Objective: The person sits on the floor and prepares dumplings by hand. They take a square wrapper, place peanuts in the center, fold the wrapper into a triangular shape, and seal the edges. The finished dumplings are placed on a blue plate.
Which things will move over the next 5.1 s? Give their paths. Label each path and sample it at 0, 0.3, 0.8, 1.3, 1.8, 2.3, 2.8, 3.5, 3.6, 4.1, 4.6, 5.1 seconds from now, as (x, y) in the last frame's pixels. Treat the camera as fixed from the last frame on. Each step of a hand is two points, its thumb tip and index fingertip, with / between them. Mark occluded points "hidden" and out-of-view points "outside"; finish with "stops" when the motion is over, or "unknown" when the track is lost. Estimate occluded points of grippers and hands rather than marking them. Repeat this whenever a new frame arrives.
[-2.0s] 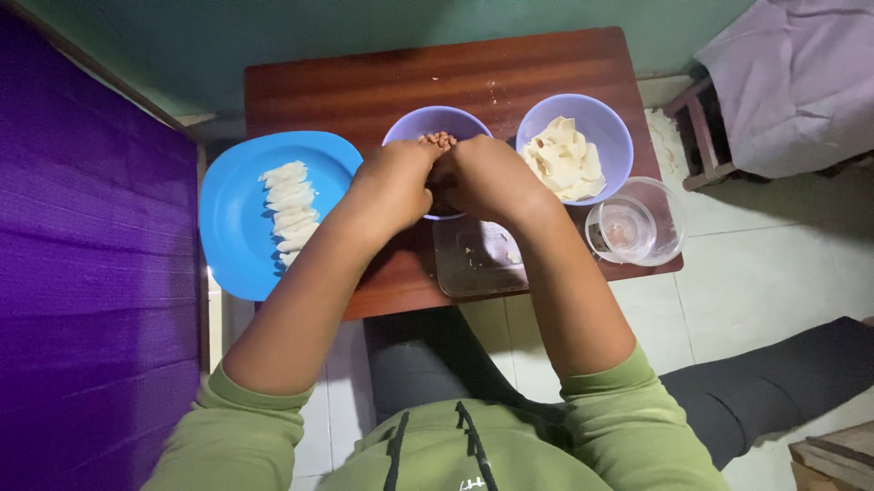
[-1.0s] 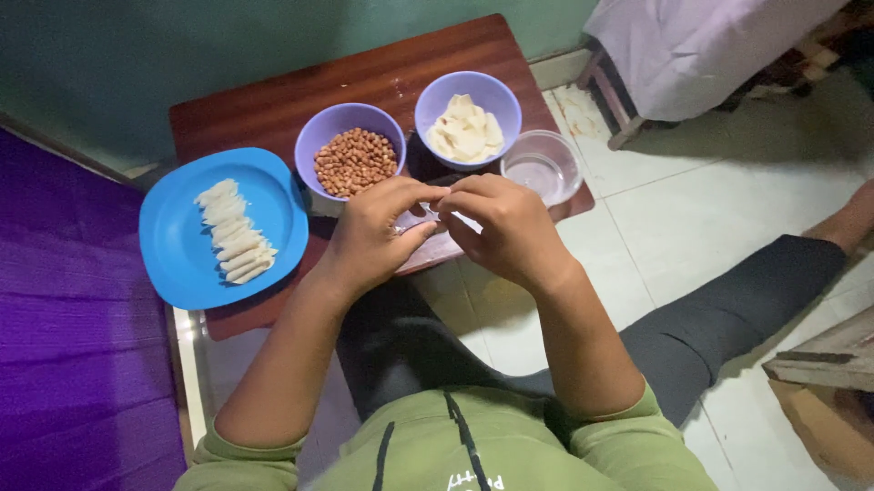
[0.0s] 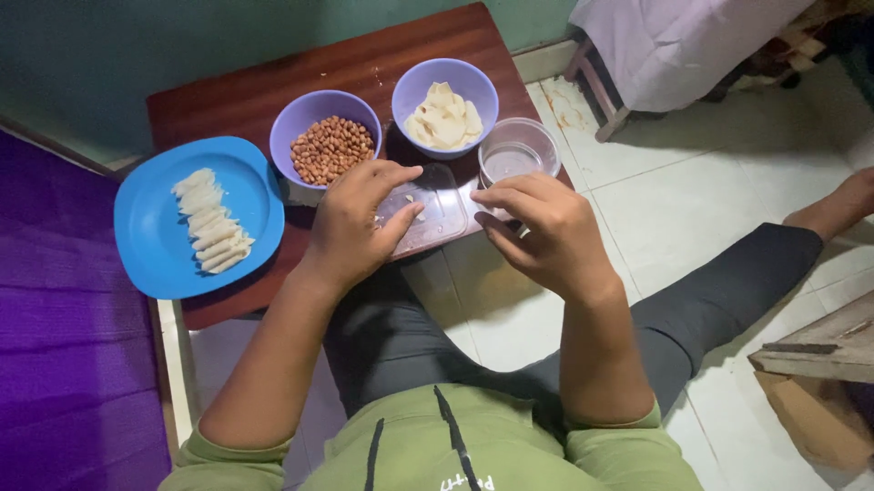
square pale dumpling wrapper: hidden hidden hidden hidden hidden (448, 126) (424, 204) (472, 77) (459, 79) hidden hidden hidden
left hand: (418, 204)/(421, 168) (414, 187)/(417, 145) (419, 199)/(420, 154) (465, 166)/(435, 141) (459, 155)/(441, 133) (449, 144)/(441, 111) (421, 197)/(417, 183) (412, 132)/(411, 104) (415, 123)/(414, 97) (434, 128)/(435, 119) (434, 122)/(440, 100) (435, 109)/(438, 98)
right hand: (480, 215)/(473, 201) (500, 174)/(494, 151) (506, 138)/(497, 115) (490, 142)/(484, 128) (472, 133)/(468, 134) (470, 137)/(470, 122) (437, 197)/(432, 186) (495, 84)/(481, 74) (477, 81)/(464, 73) (461, 107)/(470, 98) (462, 109)/(469, 106) (468, 92)/(464, 90)

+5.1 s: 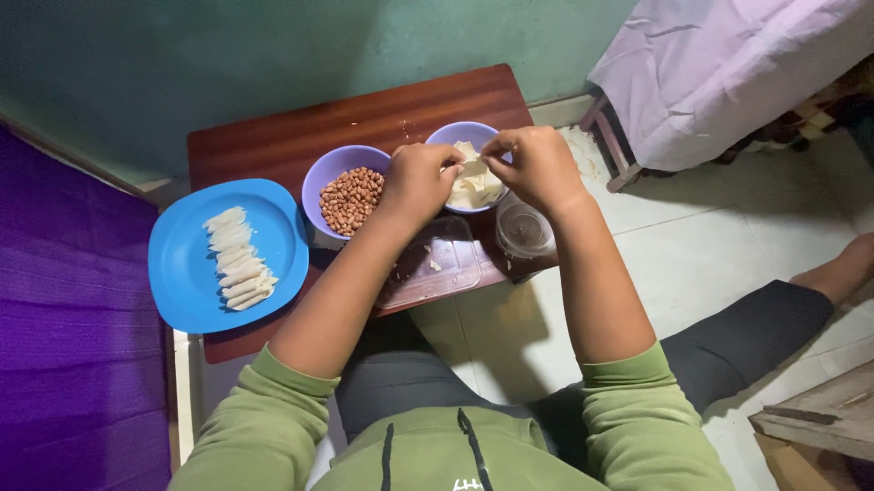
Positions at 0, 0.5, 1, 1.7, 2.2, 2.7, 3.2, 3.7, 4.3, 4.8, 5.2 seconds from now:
square pale dumpling wrapper: (472, 166) (468, 176) (472, 173) (469, 179) (429, 250) (417, 253) (413, 252) (415, 255) (420, 262) (419, 269) (419, 268)
left hand: (459, 169)/(462, 160) (455, 174)/(456, 168) (462, 173)/(462, 169) (456, 183)/(456, 176) (411, 262)/(417, 254) (394, 267)/(407, 263) (398, 266)/(408, 260) (406, 264)/(408, 261) (408, 267)/(408, 264) (405, 274)/(405, 270) (406, 276)/(406, 270)
right hand: (491, 160)/(488, 156) (478, 177)/(486, 172) (486, 176)/(481, 167) (486, 185)/(483, 172) (444, 260)/(437, 261) (437, 262)/(432, 255) (425, 260)/(426, 252) (424, 263)/(429, 254) (426, 272)/(430, 253) stops

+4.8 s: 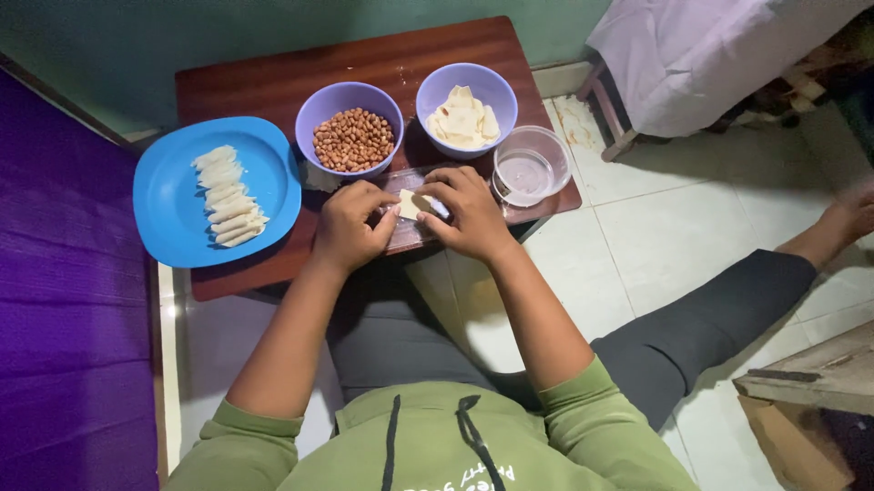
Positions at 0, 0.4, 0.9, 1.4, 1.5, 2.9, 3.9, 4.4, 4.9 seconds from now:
left hand: (398, 208)/(398, 204) (399, 212)/(399, 206) (401, 214)/(401, 208) (404, 215)/(402, 210) (404, 216)/(402, 211) (404, 217)/(400, 214) (402, 215)/(393, 224) (397, 216)/(394, 216) (385, 214)/(394, 204)
right hand: (418, 216)/(419, 193) (417, 209)/(419, 189) (415, 212)/(418, 194) (416, 214)/(419, 199) (415, 214)/(419, 201) (413, 220)/(423, 206) (427, 209)/(426, 198) (430, 206)/(436, 205) (436, 201)/(434, 196)

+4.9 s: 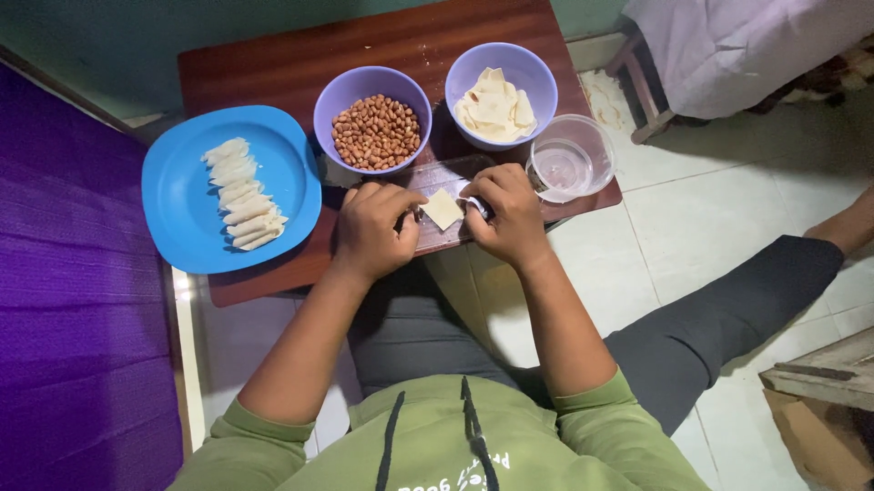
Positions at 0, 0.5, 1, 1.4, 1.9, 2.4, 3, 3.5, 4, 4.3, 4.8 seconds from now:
left hand: (413, 217)/(422, 207) (412, 219)/(423, 205) (410, 218)/(423, 202) (411, 220)/(423, 204) (412, 221)/(427, 209) (414, 223)/(431, 210) (416, 225)/(436, 212) (410, 224)/(431, 189) (405, 222)/(426, 194) (406, 224)/(428, 196) (411, 230)/(438, 206)
right hand: (468, 202)/(465, 197) (462, 205)/(459, 200) (463, 204)/(460, 200) (464, 202)/(461, 195) (446, 211)/(455, 197) (446, 212)/(455, 198) (445, 212)/(454, 197) (462, 208)/(458, 198) (465, 211)/(458, 199) (472, 209)/(459, 200) (487, 210)/(470, 209)

